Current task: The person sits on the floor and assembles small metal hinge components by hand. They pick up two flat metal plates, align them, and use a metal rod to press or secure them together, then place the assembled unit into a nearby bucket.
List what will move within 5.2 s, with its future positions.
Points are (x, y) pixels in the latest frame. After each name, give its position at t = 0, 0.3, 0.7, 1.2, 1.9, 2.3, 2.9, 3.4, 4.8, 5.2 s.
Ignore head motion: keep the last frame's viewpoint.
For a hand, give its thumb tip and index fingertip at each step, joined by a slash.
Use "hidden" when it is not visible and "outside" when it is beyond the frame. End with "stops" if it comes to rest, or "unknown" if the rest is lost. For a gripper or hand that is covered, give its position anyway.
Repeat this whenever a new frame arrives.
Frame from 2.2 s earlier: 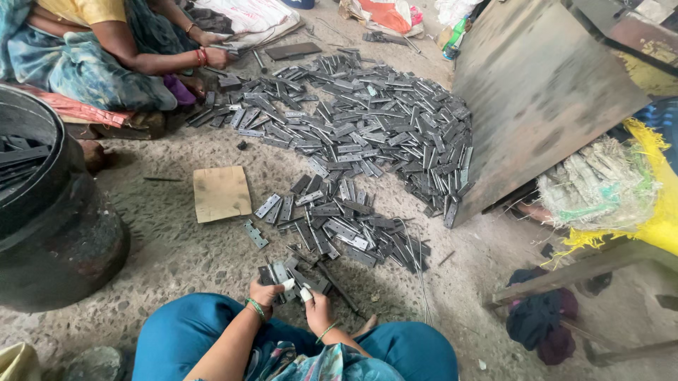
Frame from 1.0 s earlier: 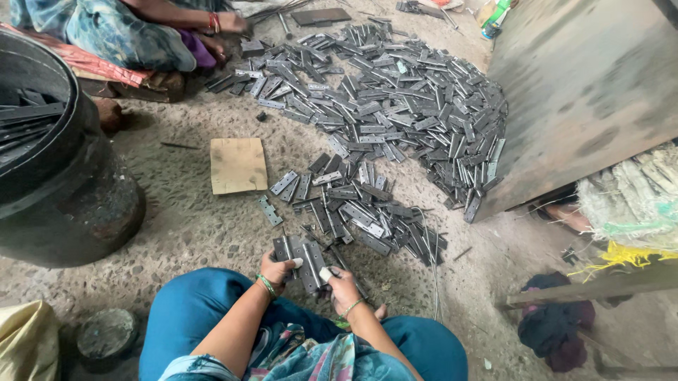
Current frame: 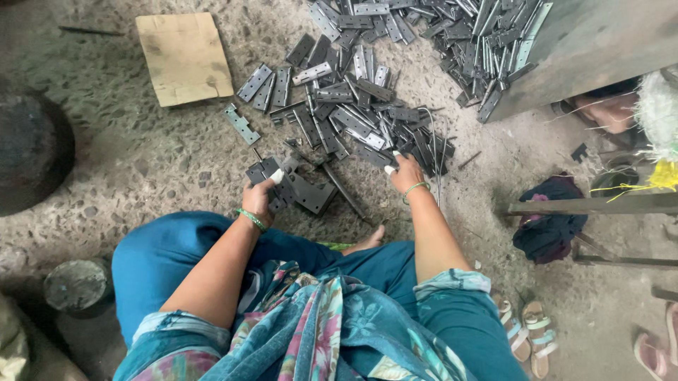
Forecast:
metal hinge with pin: hidden hidden (413, 159) (369, 155) (317, 200) (312, 197) stops
left hand: (273, 179)/(273, 172) (275, 183)/(277, 177) (273, 183)/(275, 176) (262, 183)/(263, 178) (263, 182)/(262, 178) (287, 194)/(279, 181) (293, 192)/(284, 182) (289, 193)/(283, 180) (290, 195)/(280, 178) (298, 196)/(286, 179)
right hand: (391, 169)/(396, 156) (405, 153)/(420, 154) (403, 162)/(416, 162) (375, 169)/(367, 166) (326, 208)/(326, 201) (321, 204)/(316, 198) (315, 205)/(307, 202) (320, 203)/(312, 206) (323, 201)/(320, 199) (325, 201)/(319, 200)

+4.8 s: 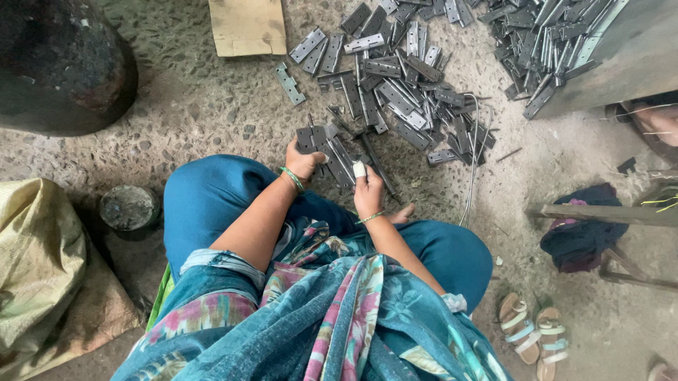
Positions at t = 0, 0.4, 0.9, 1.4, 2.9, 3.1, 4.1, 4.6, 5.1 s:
stack of dark metal hinges: (315, 144) (317, 142) (322, 144) (322, 148) (338, 149) stops
metal rod hammer: (378, 164) (378, 164) (378, 164) hidden (366, 133) (362, 129) (355, 139) (332, 152) (349, 142)
metal hinge with pin: (342, 162) (345, 165) (346, 177) (358, 151) hidden hidden hidden hidden hidden
left hand: (325, 156)/(317, 137) (333, 158)/(324, 139) (332, 163)/(328, 145) (318, 146)/(319, 136) (341, 158)/(344, 141) (339, 157)/(342, 140) (335, 159)/(341, 142) stops
right hand: (357, 168)/(354, 165) (358, 168)/(352, 166) (359, 175)/(349, 170) (369, 161)/(367, 156) (370, 169)/(375, 156) (373, 170)/(373, 164) (362, 177)/(369, 158) (347, 178)/(350, 167) (364, 172)/(365, 164)

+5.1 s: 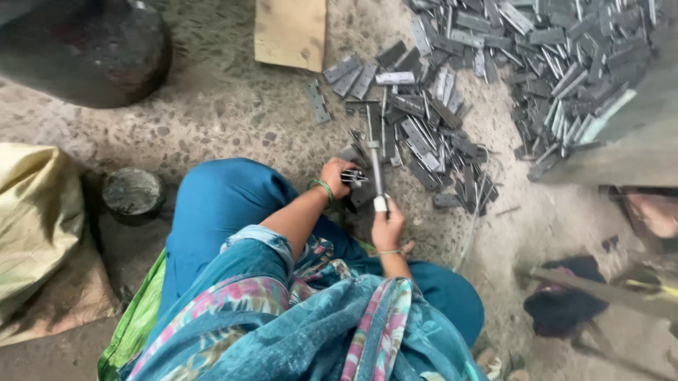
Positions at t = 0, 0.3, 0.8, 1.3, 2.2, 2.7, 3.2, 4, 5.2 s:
stack of dark metal hinges: (353, 177) (342, 163) outside hidden hidden hidden hidden hidden hidden
metal rod hammer: (377, 173) (401, 185) (406, 189) (396, 190) (411, 193) stops
metal hinge with pin: hidden hidden hidden hidden hidden (421, 175) (394, 166) (376, 190) (351, 172)
left hand: (348, 186)/(356, 170) (355, 174)/(331, 166) outside (295, 118)/(268, 66) (332, 161)/(337, 132) (330, 162)/(335, 139) (330, 162)/(339, 143) (338, 173)/(345, 154) (351, 176)/(352, 164)
right hand: (381, 203)/(383, 195) (402, 204)/(408, 197) (394, 193)/(406, 199) (400, 208)/(401, 197) (414, 191)/(437, 174) (417, 188)/(426, 180) (391, 179)/(383, 176) (378, 189)/(371, 189) (358, 189)/(351, 185)

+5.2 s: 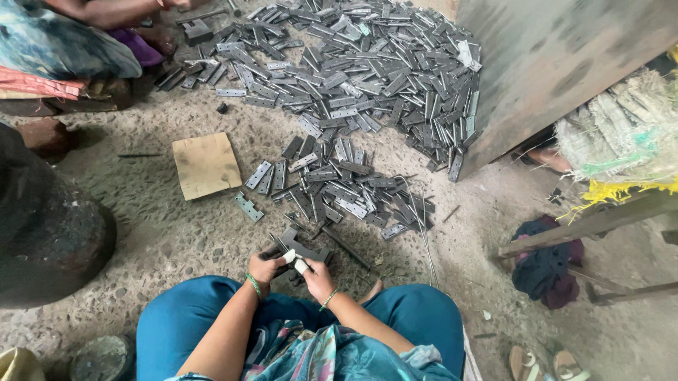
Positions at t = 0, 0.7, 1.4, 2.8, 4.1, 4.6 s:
metal hinge with pin: (286, 254) (298, 256) (257, 246) (304, 259) (261, 244) (266, 246)
left hand: (286, 258)/(285, 247) (299, 266)/(299, 254) (268, 250)/(266, 234) (301, 266)/(303, 253) (275, 245)/(272, 234) (277, 250)/(273, 235)
right hand: (298, 265)/(292, 265) (321, 247)/(316, 245) (324, 258)/(322, 259) (313, 262)/(310, 254) (321, 249)/(316, 252) (314, 260)/(312, 266)

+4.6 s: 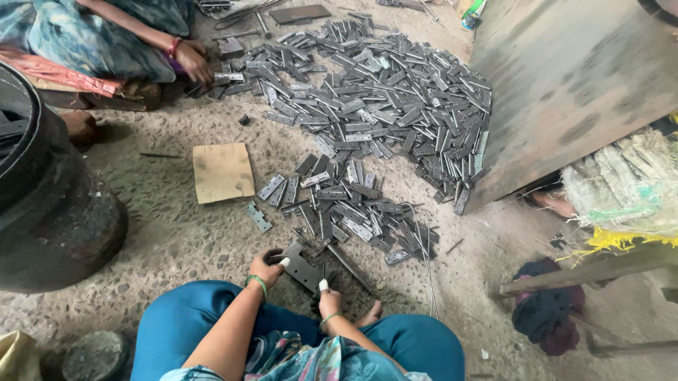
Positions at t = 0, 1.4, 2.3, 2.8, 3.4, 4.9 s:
metal hinge with pin: (275, 258) (302, 266) (269, 254) (273, 255) (294, 264) (302, 269)
left hand: (286, 263)/(283, 248) (294, 266)/(295, 255) (278, 252)/(278, 246) (283, 256)/(281, 246) (300, 271)/(296, 259) (300, 275)/(298, 264)
right hand: (321, 277)/(318, 282) (314, 273)/(312, 270) (311, 283)/(306, 280) (316, 280)/(315, 272) (303, 284)/(299, 279) (322, 280)/(314, 272)

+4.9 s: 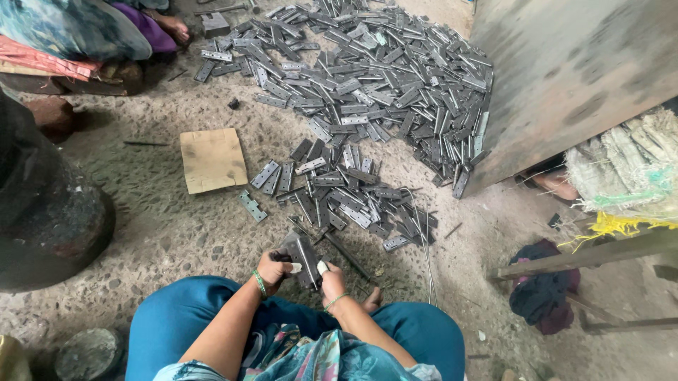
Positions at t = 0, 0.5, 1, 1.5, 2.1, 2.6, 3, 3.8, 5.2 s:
metal hinge with pin: (299, 259) (297, 261) (298, 255) (277, 248) (277, 248) (280, 246) (275, 246) (268, 250) (267, 255)
metal hinge with pin: hidden hidden hidden hidden hidden (362, 220) (342, 234) (311, 266) (319, 262)
left hand: (297, 266)/(295, 254) (299, 264)/(294, 253) (303, 263)/(297, 251) (284, 247)/(284, 242) (280, 239)/(290, 244) (281, 242)/(287, 239) (277, 237)/(281, 236) (271, 242)/(272, 239) (272, 244)/(271, 239)
right hand: (320, 269)/(312, 261) (304, 271)/(309, 262) (311, 270)/(315, 262) (349, 247)/(347, 240) (348, 218)/(351, 203) (365, 225)/(364, 220) (345, 237)/(341, 234) (323, 269)/(323, 258) (321, 267)/(320, 264)

